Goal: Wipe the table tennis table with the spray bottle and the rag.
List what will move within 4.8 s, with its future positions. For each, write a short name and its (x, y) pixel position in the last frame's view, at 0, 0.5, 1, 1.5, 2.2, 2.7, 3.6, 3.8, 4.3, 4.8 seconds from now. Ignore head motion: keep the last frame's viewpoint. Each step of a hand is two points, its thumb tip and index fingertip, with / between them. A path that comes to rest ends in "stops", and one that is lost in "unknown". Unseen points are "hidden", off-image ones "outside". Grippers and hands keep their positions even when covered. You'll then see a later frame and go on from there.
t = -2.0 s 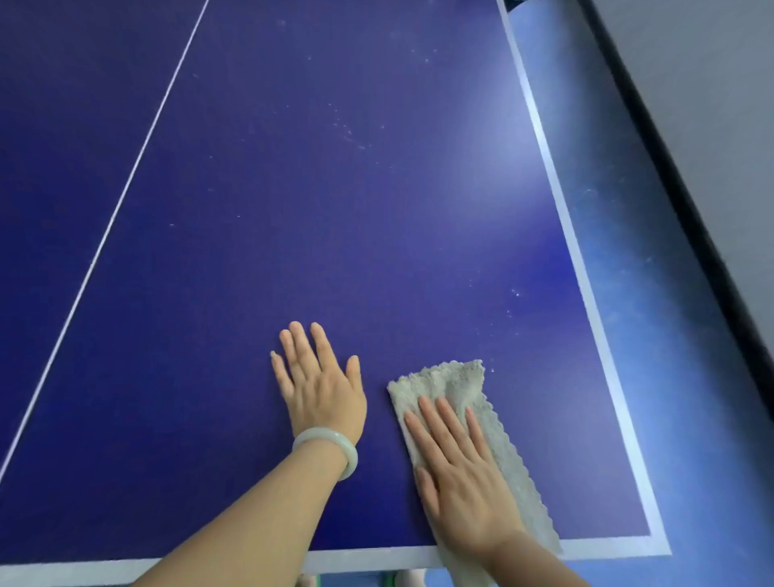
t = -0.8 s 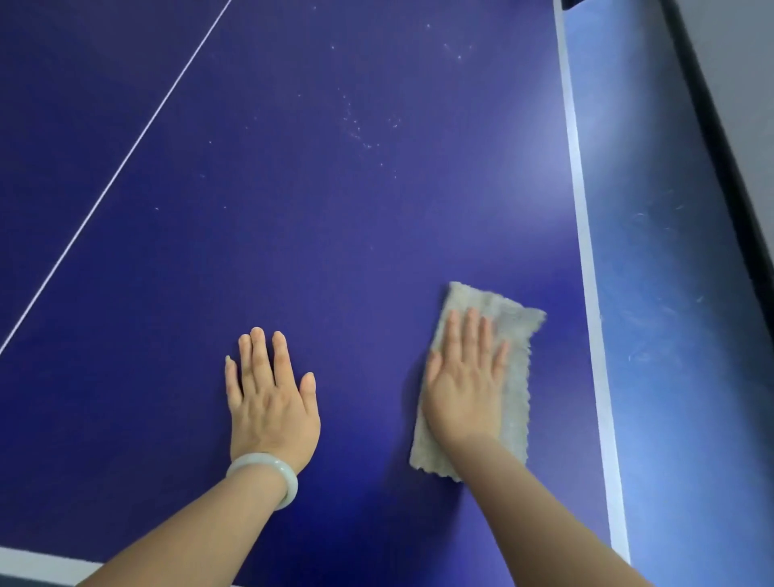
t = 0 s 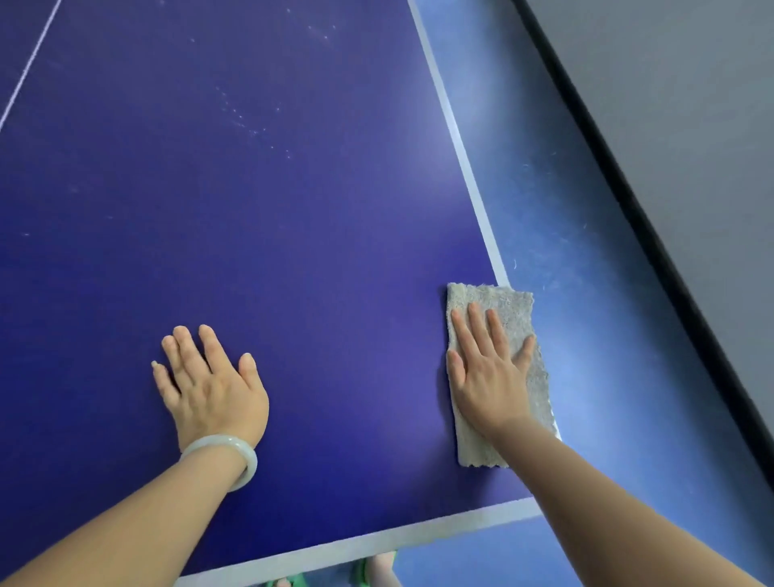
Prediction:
gray rag with scalloped edges: (497, 375) (527, 450) (463, 260) (455, 230) (333, 262) (306, 290) (274, 354) (196, 354) (149, 356) (82, 325)
left hand: (239, 362)/(195, 335) (240, 361)/(195, 333) (241, 361)/(195, 339) (242, 359)/(197, 338) (241, 358)/(200, 340) (242, 359)/(203, 340) outside outside outside outside
right hand: (458, 350)/(458, 310) (490, 430)/(490, 384) (429, 239)/(436, 210) (422, 209)/(432, 183) (290, 250)/(284, 216) (261, 280)/(255, 247) (242, 327)/(259, 285) (146, 351)/(139, 309) (99, 362)/(80, 327) (24, 336)/(0, 308)

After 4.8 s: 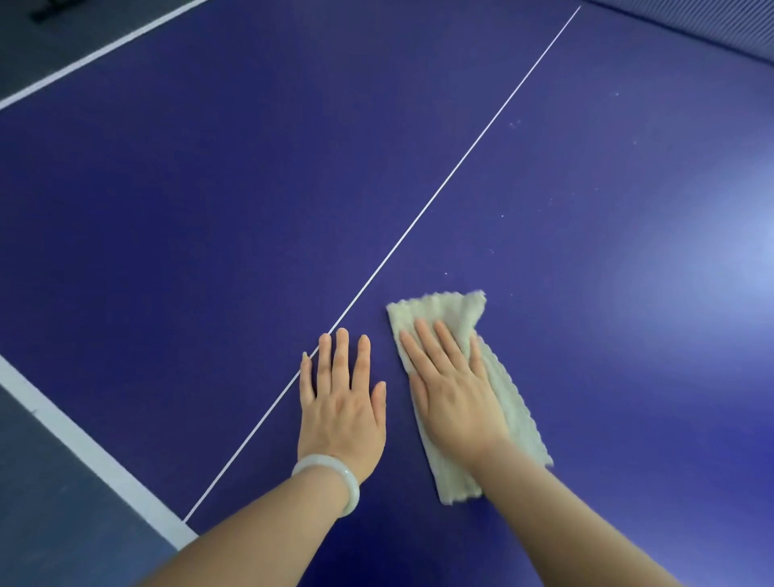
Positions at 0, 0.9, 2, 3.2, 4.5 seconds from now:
gray rag with scalloped edges: (461, 395) (508, 343) outside outside outside
left hand: (375, 382)/(356, 343) (375, 385)/(356, 346) (447, 461)/(445, 407) outside/(542, 532) outside
right hand: (418, 374)/(409, 333) (475, 315)/(479, 277) (594, 532)/(642, 502) outside outside

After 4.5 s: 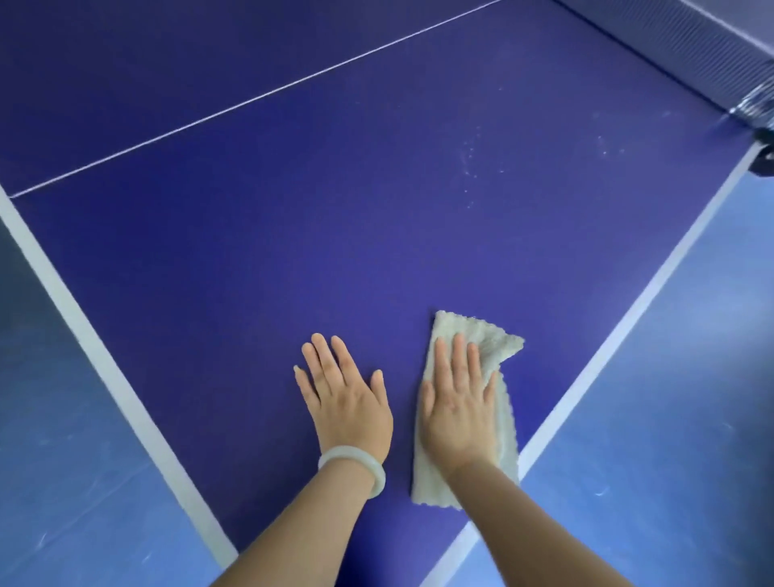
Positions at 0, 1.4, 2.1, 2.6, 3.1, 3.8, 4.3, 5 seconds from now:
gray rag with scalloped edges: (466, 411) (537, 357) (574, 298) (545, 294) (546, 240) (531, 267) (595, 259) (598, 273)
left hand: (371, 372)/(332, 345) (374, 372)/(329, 346) (456, 303)/(412, 297) (454, 301)/(411, 295) (453, 302)/(411, 295) (453, 301)/(411, 295) (458, 298)/(412, 293) (543, 252)/(496, 253)
right hand: (434, 380)/(446, 341) (501, 350)/(488, 312) (538, 298)/(521, 267) (512, 301)/(485, 279) (520, 231)/(509, 203) (500, 268)/(478, 239) (566, 252)/(550, 224) (566, 274)/(549, 245)

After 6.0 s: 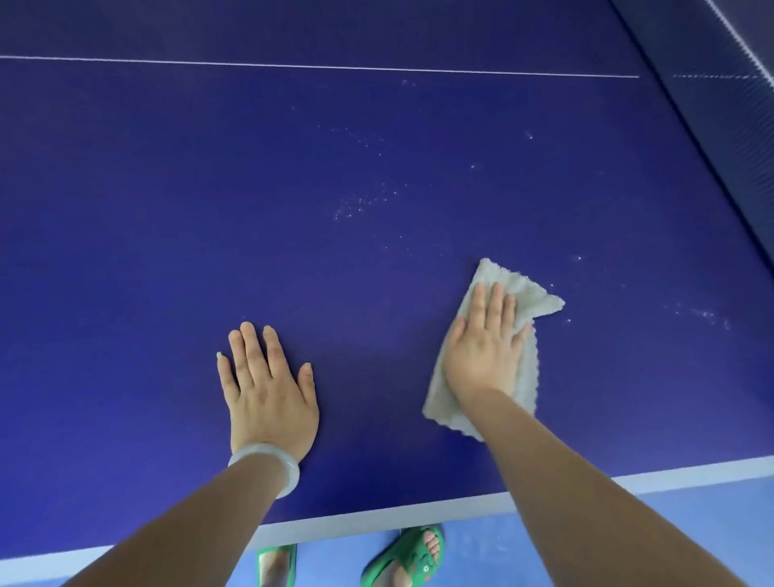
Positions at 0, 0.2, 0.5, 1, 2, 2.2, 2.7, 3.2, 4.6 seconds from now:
gray rag with scalloped edges: (489, 353) (384, 357) (516, 311) (504, 396) (649, 417) (583, 372) (607, 315) (605, 323) (681, 383)
left hand: (300, 365)/(260, 336) (299, 366)/(260, 336) (300, 363)/(260, 335) (301, 366)/(261, 338) (458, 332)/(416, 304) (457, 331)/(416, 304) (461, 329)/(415, 305) (458, 331)/(414, 308) (577, 316)/(545, 282)
right hand: (468, 320)/(488, 287) (340, 343)/(338, 301) (503, 273)/(520, 249) (469, 369)/(470, 327) (633, 380)/(660, 351) (569, 334)/(595, 306) (574, 288)/(579, 257) (581, 293)/(595, 264) (649, 354)/(654, 317)

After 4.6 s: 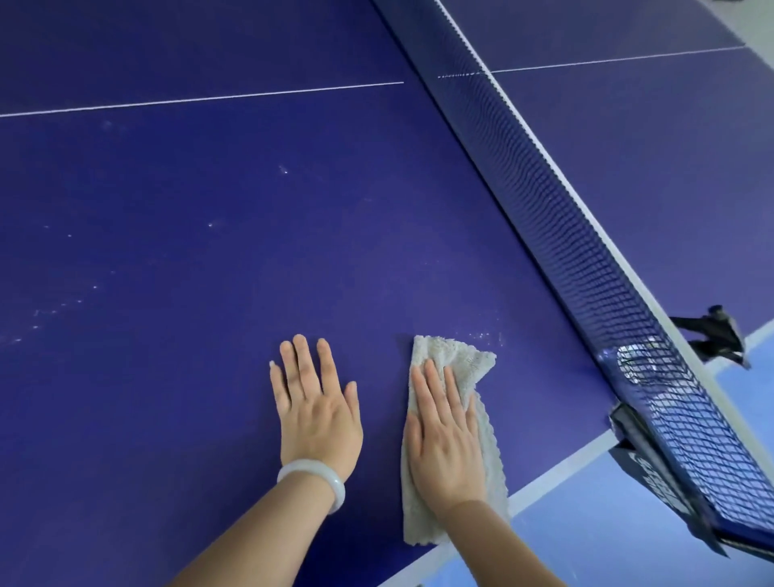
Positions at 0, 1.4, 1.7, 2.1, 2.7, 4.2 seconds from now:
gray rag with scalloped edges: (450, 438) (542, 367) (574, 392) (546, 376) (527, 338) (425, 294)
left hand: (347, 385)/(314, 349) (343, 378)/(311, 344) (350, 379)/(312, 346) (350, 380)/(313, 348) (347, 378)/(312, 349) (326, 386)/(311, 343)
right hand: (420, 411)/(422, 366) (514, 350)/(507, 314) (542, 374)/(535, 337) (517, 364)/(503, 330) (494, 320)/(490, 286) (398, 272)/(410, 242)

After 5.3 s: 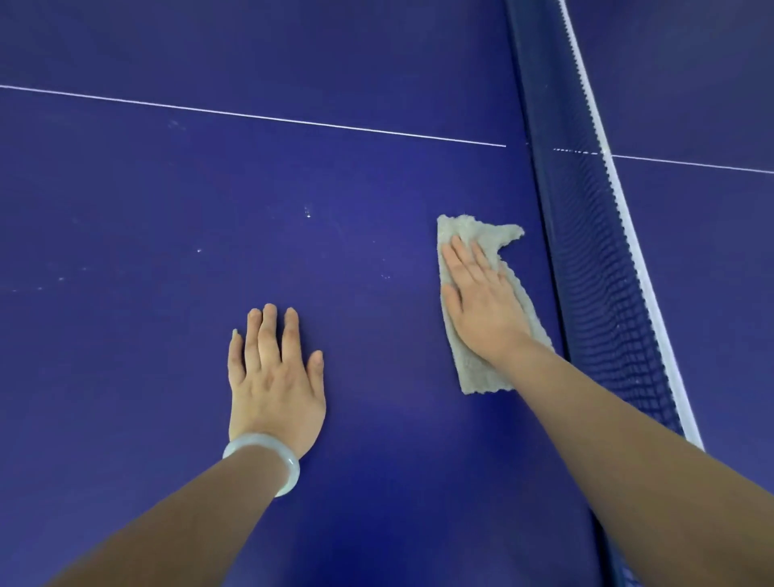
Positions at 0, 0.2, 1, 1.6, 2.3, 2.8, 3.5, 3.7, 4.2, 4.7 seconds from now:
gray rag with scalloped edges: (489, 305) (523, 263) (419, 215) (409, 269) (389, 270) (380, 218) (272, 209) (290, 276) (316, 317) (246, 435)
left hand: (309, 353)/(281, 318) (308, 352)/(280, 321) (310, 352)/(283, 319) (310, 351)/(284, 316) (164, 393)/(150, 349) (161, 392)/(152, 349) (160, 392)/(151, 347) (161, 392)/(151, 349) (158, 393)/(148, 349) (147, 396)/(149, 347)
right hand: (451, 280)/(453, 242) (501, 234)/(513, 207) (388, 203)/(373, 179) (375, 247)/(381, 212) (365, 241)/(383, 209) (355, 193)/(375, 165) (231, 197)/(220, 171) (251, 266)/(232, 231) (278, 304)/(260, 271) (211, 400)/(244, 343)

